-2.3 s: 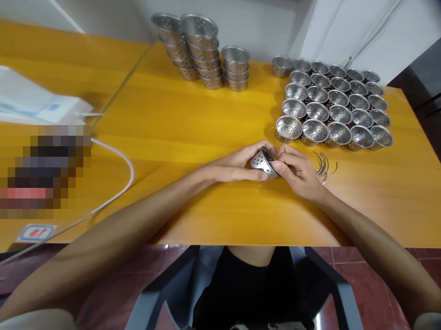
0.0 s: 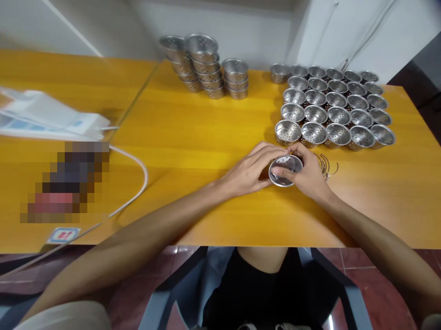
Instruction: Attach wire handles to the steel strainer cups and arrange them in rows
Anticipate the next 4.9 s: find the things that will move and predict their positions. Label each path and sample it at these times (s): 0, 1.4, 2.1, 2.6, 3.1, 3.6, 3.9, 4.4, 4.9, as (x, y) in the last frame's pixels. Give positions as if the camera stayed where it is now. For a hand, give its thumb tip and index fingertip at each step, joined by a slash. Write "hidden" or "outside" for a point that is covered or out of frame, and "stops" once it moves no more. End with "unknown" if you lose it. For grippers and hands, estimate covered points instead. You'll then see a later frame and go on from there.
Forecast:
perforated steel strainer cup: (285, 171) (271, 84) (276, 84) stops
perforated steel strainer cup: (202, 46) (202, 46) (202, 46) (209, 46) (235, 91) (261, 136) (262, 157) (262, 160) (262, 164)
curved wire handle: hidden hidden hidden hidden hidden hidden hidden (290, 171) (292, 156)
left hand: (282, 180)/(292, 155) (279, 95)/(269, 78) (285, 89)/(273, 75) (237, 49)/(219, 39) unknown
right hand: (268, 168)/(285, 157) (271, 180)/(269, 186) (269, 180)/(269, 186) (268, 183)/(268, 188) (286, 166)/(280, 170) (299, 162)/(295, 157) (305, 163)/(298, 164) (303, 163)/(297, 168) (301, 152)/(295, 155)

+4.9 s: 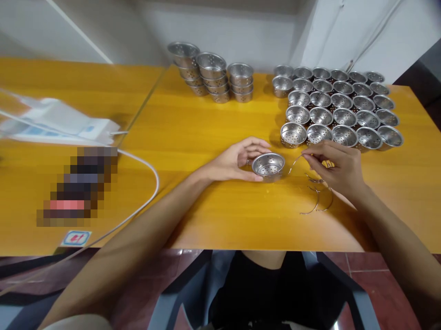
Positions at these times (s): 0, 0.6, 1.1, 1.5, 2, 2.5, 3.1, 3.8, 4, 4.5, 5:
perforated steel strainer cup: (268, 167) (275, 172) (275, 173) (274, 174) (273, 175) (272, 174) (272, 174) (290, 176) (292, 178) (289, 176) (279, 167)
curved wire handle: (298, 159) (289, 159) (289, 157) (285, 156) (280, 168) (277, 171) (279, 172) hidden hidden hidden hidden
left hand: (262, 183)/(270, 149) (275, 190)/(277, 159) (275, 190)/(277, 165) (273, 189)/(282, 168) (272, 188)/(281, 171) (273, 189)/(282, 170) (273, 191)/(282, 171) (287, 185)/(297, 158) (288, 190)/(297, 161) (284, 187)/(296, 168) (275, 177)/(289, 164)
right hand: (307, 156)/(301, 158) (298, 160)/(295, 167) (299, 159)/(298, 169) (292, 161)/(287, 160) (281, 181)/(278, 177) (274, 181)/(285, 183) (275, 181)/(283, 184) (277, 175)/(288, 162) (274, 180)/(289, 165) (275, 172)/(288, 164) (281, 168)/(279, 155)

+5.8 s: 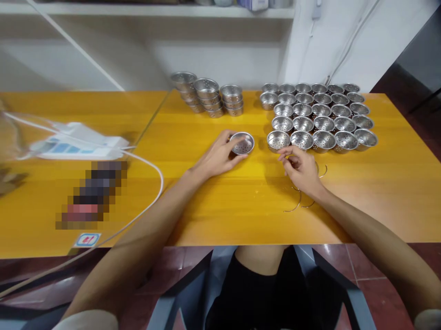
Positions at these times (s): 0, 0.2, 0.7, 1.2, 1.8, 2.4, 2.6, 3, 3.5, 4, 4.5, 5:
perforated steel strainer cup: (242, 144) (250, 127) (263, 111) stops
perforated steel strainer cup: (231, 92) (231, 92) (231, 92) (231, 92) (231, 92) (232, 88) (230, 59) (249, 142) (259, 167) (262, 175) (265, 177) (266, 177)
curved wire handle: (295, 207) (295, 207) (295, 207) (295, 207) (295, 207) (295, 207) (295, 207) (295, 206) (284, 175) (272, 166) stops
left hand: (247, 155)/(246, 140) (255, 136)/(249, 122) (263, 119)/(261, 106) (262, 109)/(255, 99) (219, 86)/(214, 88) (244, 89)/(234, 92) (230, 62)/(229, 69) (252, 154)/(241, 152) (258, 184)/(259, 155) (253, 188)/(266, 162) (269, 196)/(269, 165) (272, 196)/(269, 168)
right hand: (283, 161)/(277, 156) (280, 165)/(274, 163) (277, 169)/(269, 171) (279, 165)/(273, 167) (295, 158)/(288, 161) (296, 159)/(290, 161) (297, 156)/(291, 158) (300, 204)/(295, 202) (283, 182)/(281, 185) (277, 168)/(274, 171) (279, 165)/(278, 169) (279, 164)/(279, 172)

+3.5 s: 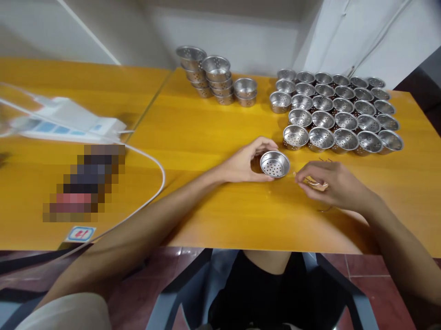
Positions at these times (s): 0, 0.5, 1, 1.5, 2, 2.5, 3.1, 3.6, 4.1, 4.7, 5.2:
perforated steel strainer cup: (274, 165) (279, 175) (281, 177) (281, 177) (280, 177) (278, 174) (278, 173) (281, 174) (289, 174) (297, 182) (294, 175)
curved wire handle: (303, 177) (292, 166) (291, 165) (291, 163) (291, 166) (287, 172) (286, 171) hidden hidden hidden hidden
left hand: (273, 184)/(275, 151) (272, 190)/(284, 160) (286, 198)/(285, 164) (289, 199)/(285, 167) (289, 195)/(289, 171) (285, 195)/(288, 169) (284, 192)/(288, 169) (284, 193)/(287, 166) (289, 189)/(291, 157) (292, 196)/(301, 166) (291, 190)/(301, 159)
right hand: (301, 184)/(299, 187) (298, 169)/(295, 172) (298, 164)/(295, 169) (297, 164)/(295, 172) (299, 163)/(286, 166) (285, 183)/(293, 185) (283, 180)/(291, 186) (290, 171)/(289, 175) (286, 171)/(286, 157) (281, 177)/(294, 173) (295, 173)/(290, 167)

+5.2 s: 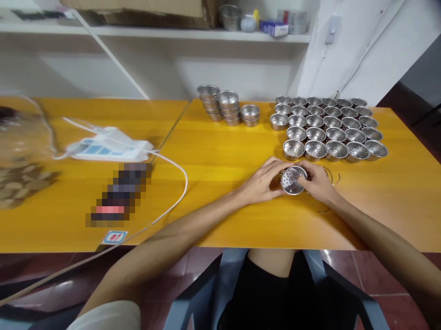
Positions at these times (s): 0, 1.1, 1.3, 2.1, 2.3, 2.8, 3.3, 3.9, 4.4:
perforated steel strainer cup: (294, 180) (275, 132) stops
left hand: (292, 193)/(298, 165) (276, 142)/(269, 127) (277, 142)/(268, 124) (264, 115)/(256, 112) (265, 114)/(255, 116) (256, 117)/(259, 115) (252, 120)/(256, 116) (252, 120)/(253, 116) (251, 123)/(253, 125)
right hand: (295, 178)/(291, 174) (289, 185)/(279, 187) (289, 186)/(279, 188) (292, 182)/(283, 185) (293, 181)/(284, 184) (293, 181)/(283, 186) (297, 177)/(288, 181) stops

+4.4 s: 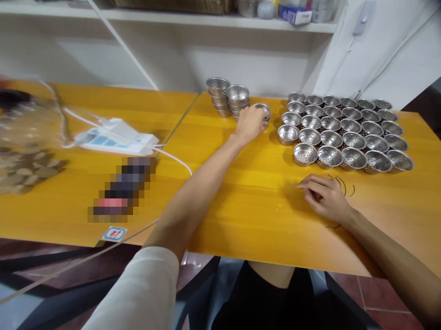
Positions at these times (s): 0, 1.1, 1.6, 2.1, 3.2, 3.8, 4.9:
perforated steel strainer cup: (263, 114) (290, 177) (294, 191) (288, 180) (279, 180) (286, 191) (289, 185)
curved wire handle: (333, 227) (333, 227) (327, 225) (330, 154) (300, 175) (299, 181) (295, 181)
left hand: (261, 122)/(263, 124) (285, 191)/(274, 183) (289, 203)/(289, 173) (280, 194)/(289, 159) (289, 200)/(290, 162) (294, 215)/(301, 171) (299, 205)/(293, 181)
right hand: (306, 188)/(295, 192) (350, 210)/(340, 208) (339, 218)/(334, 229) (324, 159)/(328, 151) (303, 177)/(304, 183) (298, 183)/(295, 190) (298, 185)/(295, 178)

